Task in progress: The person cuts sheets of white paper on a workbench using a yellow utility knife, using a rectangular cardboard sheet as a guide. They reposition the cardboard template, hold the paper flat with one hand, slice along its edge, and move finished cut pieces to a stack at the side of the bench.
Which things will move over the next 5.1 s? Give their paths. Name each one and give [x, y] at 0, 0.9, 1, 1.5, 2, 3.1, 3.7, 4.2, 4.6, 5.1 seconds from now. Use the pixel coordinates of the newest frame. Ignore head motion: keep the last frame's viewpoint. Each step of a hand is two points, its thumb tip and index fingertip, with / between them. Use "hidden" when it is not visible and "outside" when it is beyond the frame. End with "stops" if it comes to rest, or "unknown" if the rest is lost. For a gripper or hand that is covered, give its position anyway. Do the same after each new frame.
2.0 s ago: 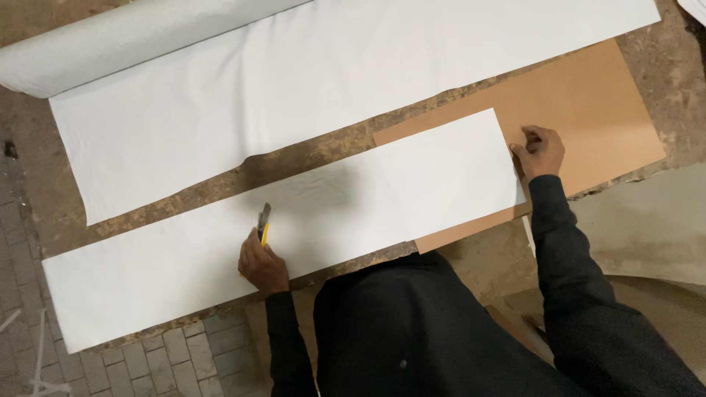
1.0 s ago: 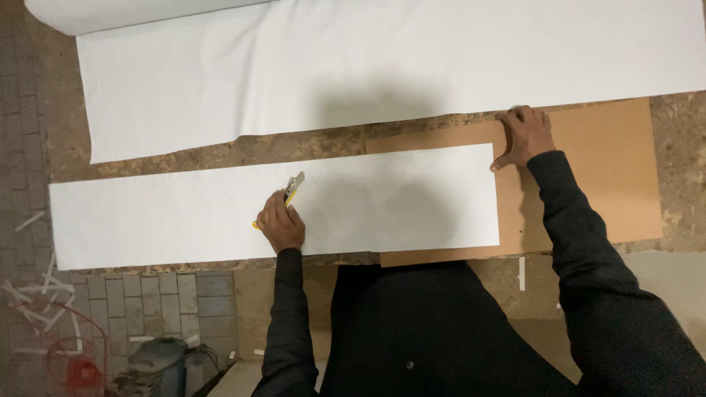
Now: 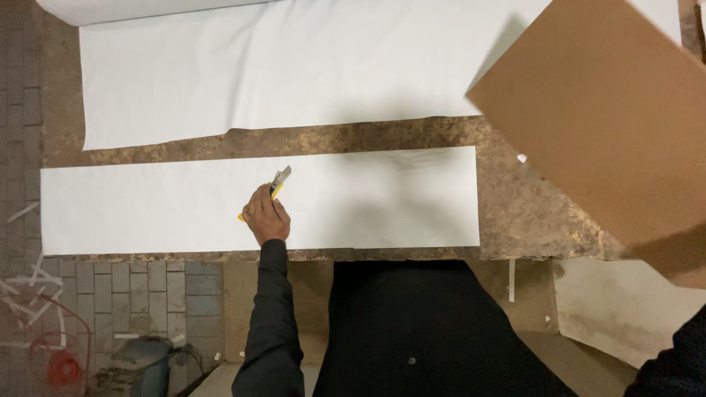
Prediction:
brown cardboard sheet: [629, 127] [380, 194] [376, 195] [389, 167] [396, 160] [399, 148] [399, 151] [399, 153] [399, 153] [396, 158]
yellow utility knife: [271, 190] [261, 204] [259, 203] [256, 196] [322, 180] [333, 192] [334, 190] stops
left hand: [276, 199]/[266, 181] [263, 220]/[255, 203] [262, 220]/[254, 203] [261, 209]/[252, 194] [329, 194]/[317, 178] [348, 203]/[336, 187] stops
right hand: [649, 161]/[668, 162] [459, 201]/[453, 196] [444, 193]/[438, 191] [443, 159]/[447, 152] [451, 210]/[456, 163] [461, 219]/[459, 159] stops

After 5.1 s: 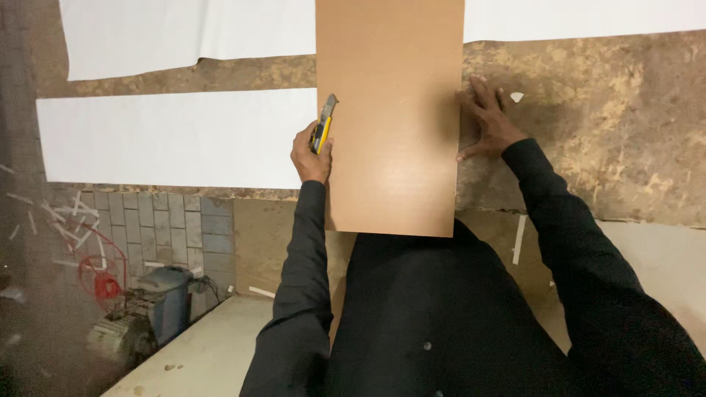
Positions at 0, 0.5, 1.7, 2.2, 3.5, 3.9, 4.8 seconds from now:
brown cardboard sheet: [389, 94] [390, 93] [374, 101] stops
yellow utility knife: [323, 126] [324, 126] [327, 122] [246, 118] [235, 127] stops
left hand: [330, 141]/[315, 123] [330, 142]/[314, 122] [329, 141]/[312, 119] [246, 132]/[226, 109] [290, 165]/[280, 163] [288, 164]/[280, 163] [283, 134]/[275, 133]
right hand: [460, 165]/[457, 92] [456, 160]/[453, 98] [389, 172]/[372, 145] [333, 162]/[338, 144] [293, 147]/[306, 144] [288, 140]/[305, 136] [293, 139]/[309, 134]

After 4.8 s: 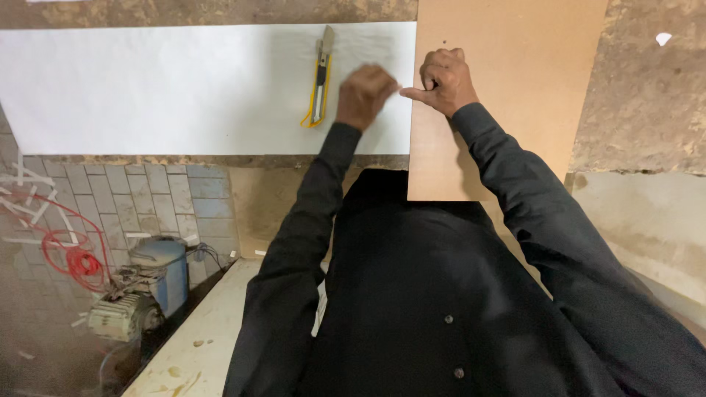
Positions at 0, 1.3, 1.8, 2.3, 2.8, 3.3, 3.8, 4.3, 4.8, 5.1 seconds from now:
brown cardboard sheet: [505, 61] [505, 61] [505, 61] [505, 61] [505, 61] [505, 61] [505, 61] [505, 61] [505, 61] [504, 42]
yellow utility knife: [320, 77] [320, 77] [320, 77] [338, 69] [388, 79] [409, 59] [410, 54] [409, 146] [382, 171] [396, 121]
left hand: [399, 88]/[389, 88] [405, 58]/[394, 56] [368, 52]/[365, 31] [343, 89]/[330, 70] [399, 93]/[390, 63] [420, 74]/[406, 41] [419, 69]/[408, 36] [416, 168]/[407, 140] [394, 181]/[376, 156] [407, 134]/[396, 111]
right hand: [406, 95]/[437, 90] [404, 93]/[435, 88] [404, 94]/[436, 89] [431, 118]/[427, 65] [441, 143]/[439, 55] [443, 143]/[440, 52] [446, 143]/[439, 53] [444, 140]/[439, 50] [442, 138]/[453, 59] [547, 128]/[587, 104]

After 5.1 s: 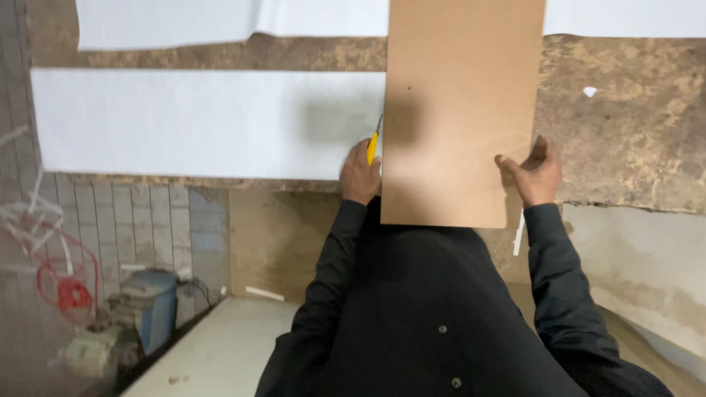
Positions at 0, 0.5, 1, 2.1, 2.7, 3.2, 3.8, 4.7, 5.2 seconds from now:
brown cardboard sheet: [462, 88] [449, 83] [438, 76] [437, 82] [431, 84] [432, 83] [431, 83] [439, 78] [250, 96]
yellow utility knife: [373, 148] [364, 140] [345, 136] [349, 138] [341, 137] [339, 136] [340, 135] [345, 130] [179, 193]
white paper rectangle: hidden [530, 129] [530, 129] [530, 129] [530, 129] [515, 137] [555, 126] [645, 138] [645, 138]
left hand: [380, 156]/[370, 137] [378, 150]/[367, 132] [361, 145]/[351, 128] [368, 147]/[358, 129] [360, 146]/[349, 127] [358, 147]/[348, 126] [358, 145]/[348, 125] [364, 144]/[352, 120] [210, 198]/[188, 178]
right hand: [502, 157]/[534, 138] [503, 148]/[526, 130] [505, 134]/[530, 134] [503, 129]/[535, 119] [519, 134]/[556, 123] [505, 94]/[544, 74] [624, 94]/[649, 81] [555, 126]/[564, 112] [394, 130]/[402, 123]

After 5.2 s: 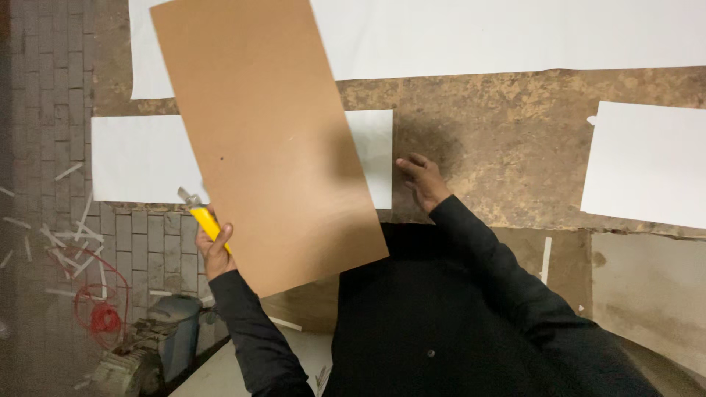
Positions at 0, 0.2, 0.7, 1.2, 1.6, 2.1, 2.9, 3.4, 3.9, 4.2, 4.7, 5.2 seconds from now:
brown cardboard sheet: [270, 135] [243, 157] [266, 169] [268, 170] [269, 171] [215, 187] [268, 146] [417, 99] [480, 103] stops
yellow utility knife: [205, 221] [194, 245] [225, 246] [231, 245] [229, 245] [186, 282] [215, 238] [331, 165] [405, 153] stops
long white paper strip: [188, 159] [188, 159] [188, 159] [188, 159] [188, 159] [293, 164] [362, 157] [300, 160] [305, 159] stops
left hand: [232, 226]/[214, 207] [220, 248]/[204, 231] [246, 244]/[230, 231] [250, 243]/[238, 234] [248, 241]/[239, 234] [213, 277]/[198, 267] [243, 239]/[227, 224] [355, 175]/[342, 157] [413, 161]/[403, 143] [415, 165]/[405, 146] [417, 164]/[402, 147] [417, 168]/[402, 154]
right hand: [402, 162]/[410, 155] [385, 160]/[403, 154] [363, 181]/[370, 163] [367, 164]/[393, 136] [374, 144]/[381, 109] [372, 133]/[387, 111] [504, 124]/[525, 108] [538, 125]/[549, 114] [539, 166]/[554, 125] [539, 170]/[550, 127] [540, 170]/[554, 124] [539, 170]/[550, 128]

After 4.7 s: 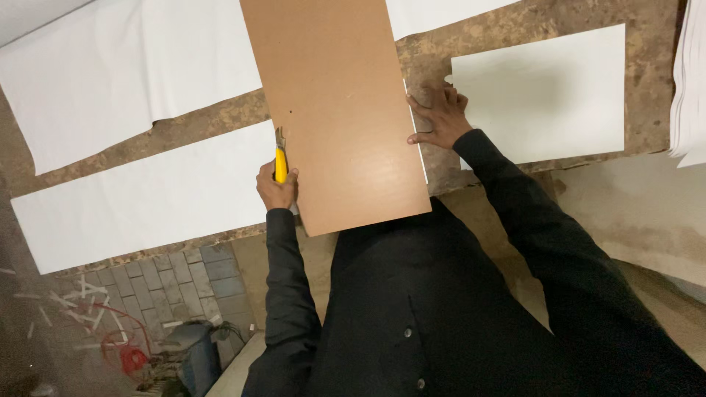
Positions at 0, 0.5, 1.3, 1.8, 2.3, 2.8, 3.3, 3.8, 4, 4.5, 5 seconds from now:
brown cardboard sheet: [336, 94] [339, 97] [340, 98] [340, 100] [340, 100] [340, 100] [340, 100] [340, 100] [338, 101] [256, 122] [217, 136]
yellow utility knife: [280, 163] [285, 164] [289, 163] [284, 162] [274, 139] [280, 146] [299, 236] [297, 206] [291, 205] [204, 223] [163, 239]
left hand: [296, 168]/[278, 157] [299, 172]/[283, 162] [303, 171]/[284, 153] [296, 166]/[271, 146] [284, 145]/[261, 127] [289, 157]/[271, 138] [306, 253]/[293, 233] [303, 217]/[289, 196] [304, 215]/[286, 197] [223, 229]/[212, 225] [185, 235]/[168, 230]
right hand: [403, 145]/[403, 97] [409, 143]/[408, 100] [413, 142]/[413, 99] [330, 195]/[306, 139] [329, 196]/[294, 139] [331, 195]/[295, 139] [331, 197]/[293, 138] [410, 201]/[441, 166] [407, 203]/[440, 179] [344, 220]/[354, 198] [384, 182]/[415, 159]

